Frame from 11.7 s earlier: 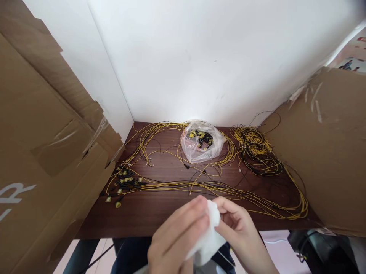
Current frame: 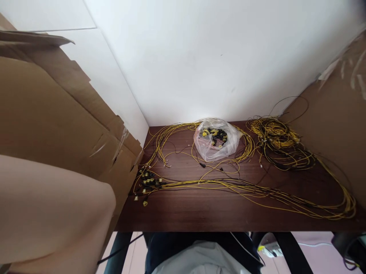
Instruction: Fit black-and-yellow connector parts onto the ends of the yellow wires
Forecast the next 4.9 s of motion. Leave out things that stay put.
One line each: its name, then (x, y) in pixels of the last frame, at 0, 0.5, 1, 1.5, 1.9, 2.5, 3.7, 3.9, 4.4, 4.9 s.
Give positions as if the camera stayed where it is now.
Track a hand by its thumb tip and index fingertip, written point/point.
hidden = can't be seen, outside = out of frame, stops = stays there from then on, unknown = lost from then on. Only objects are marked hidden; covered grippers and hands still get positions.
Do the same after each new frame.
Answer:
yellow wire with metal terminal: (214, 169) (214, 169) (205, 166) (213, 149) (215, 147) (239, 137) (213, 157) (212, 157) (210, 156) (210, 153)
small black connector: (202, 165) (202, 165) (202, 165) (202, 165) (202, 165) (202, 162) (207, 160) (206, 159) (206, 157) (207, 154)

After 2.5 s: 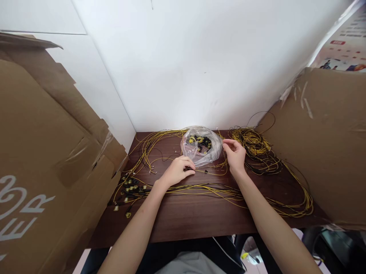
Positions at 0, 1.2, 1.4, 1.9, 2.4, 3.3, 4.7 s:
yellow wire with metal terminal: (222, 145) (198, 163) (198, 164) (196, 162) (196, 160) (197, 158) (196, 164)
small black connector: (188, 168) (192, 166) (192, 166) (192, 163) (193, 160) (194, 158) (193, 164)
left hand: (196, 172)/(196, 171) (195, 169)/(195, 169) (193, 169)/(196, 168) (192, 166)/(197, 164) (194, 163)/(196, 162) (194, 162)/(194, 158) (193, 165)/(196, 163)
right hand: (224, 144)/(223, 141) (200, 165)/(195, 168) (199, 167)/(195, 167) (198, 165)/(194, 163) (197, 161)/(195, 164) (198, 160)/(198, 163) (197, 165)/(196, 168)

